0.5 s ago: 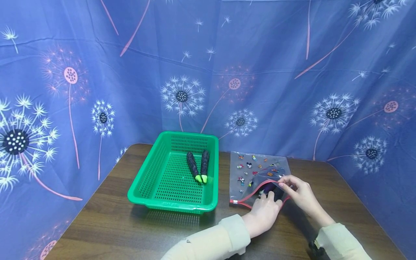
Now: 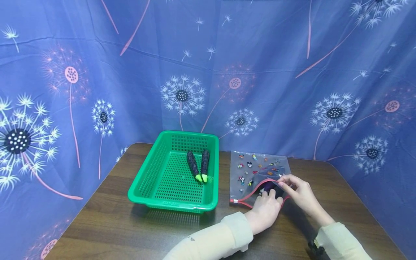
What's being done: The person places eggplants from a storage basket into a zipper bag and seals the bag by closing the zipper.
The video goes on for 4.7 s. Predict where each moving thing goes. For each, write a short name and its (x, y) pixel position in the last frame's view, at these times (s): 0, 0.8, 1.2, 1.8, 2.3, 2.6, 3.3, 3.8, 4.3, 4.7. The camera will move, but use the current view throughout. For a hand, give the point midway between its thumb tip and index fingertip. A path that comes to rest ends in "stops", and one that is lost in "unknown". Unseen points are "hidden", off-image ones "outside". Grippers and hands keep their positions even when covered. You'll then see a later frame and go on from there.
left hand: (282, 206) (281, 208) (281, 213) (277, 212) (262, 199) (256, 186) (240, 168) (223, 160) (212, 158) (206, 161)

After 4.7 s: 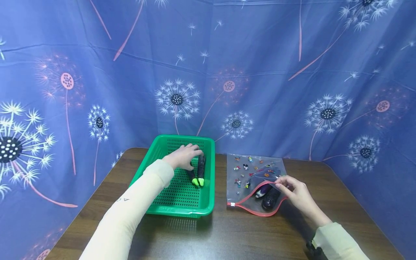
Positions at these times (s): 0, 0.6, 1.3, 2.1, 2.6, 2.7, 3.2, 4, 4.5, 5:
dark eggplant with green stem: (190, 172) (190, 172) (190, 171) (190, 171) (188, 171) (188, 171) (189, 167) (190, 163) (196, 160) (201, 156)
left hand: (202, 163) (196, 168) (195, 171) (193, 174) (189, 174) (188, 174) (191, 171) (194, 166) (198, 162) (204, 158)

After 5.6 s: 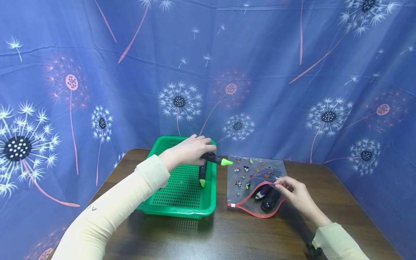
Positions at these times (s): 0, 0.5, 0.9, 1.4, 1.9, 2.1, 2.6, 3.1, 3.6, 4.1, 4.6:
dark eggplant with green stem: (211, 157) (219, 160) (227, 162) (238, 171) (250, 178) (254, 181) (260, 189) (259, 195) (257, 198) (256, 203) (258, 205)
left hand: (213, 158) (221, 160) (228, 163) (240, 171) (252, 179) (255, 182) (261, 190) (262, 197) (261, 203) (262, 208) (265, 210)

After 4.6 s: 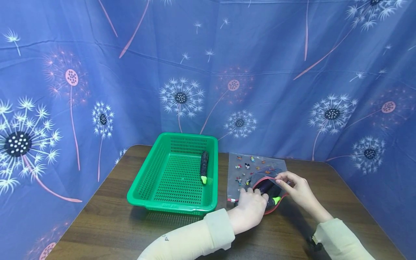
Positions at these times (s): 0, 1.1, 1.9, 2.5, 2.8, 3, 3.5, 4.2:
dark eggplant with green stem: (259, 203) (265, 203) (267, 200) (268, 199) (268, 199) (269, 200) (270, 202) (270, 203)
left hand: (267, 208) (272, 209) (277, 207) (278, 208) (277, 210) (275, 212) (274, 219) (270, 218)

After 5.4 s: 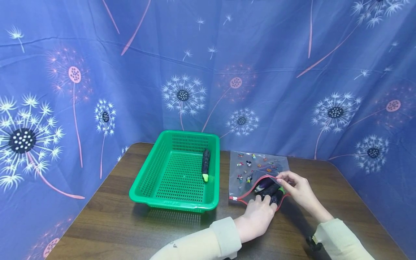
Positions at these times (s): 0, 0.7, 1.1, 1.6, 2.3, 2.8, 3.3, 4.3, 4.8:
dark eggplant with green stem: (275, 199) (275, 194) (274, 192) (273, 190) (272, 190) (271, 189) (270, 188) stops
left hand: (276, 214) (278, 209) (278, 207) (279, 204) (277, 203) (274, 203) (275, 202) (280, 195) (280, 195)

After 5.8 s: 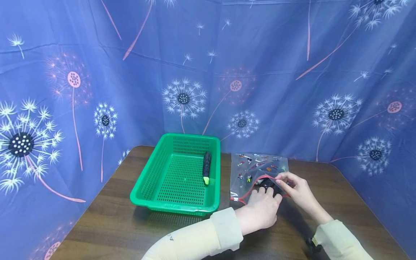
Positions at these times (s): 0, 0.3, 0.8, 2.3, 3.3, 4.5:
left hand: (283, 210) (283, 209) (288, 210) (237, 158) (218, 147) (212, 162)

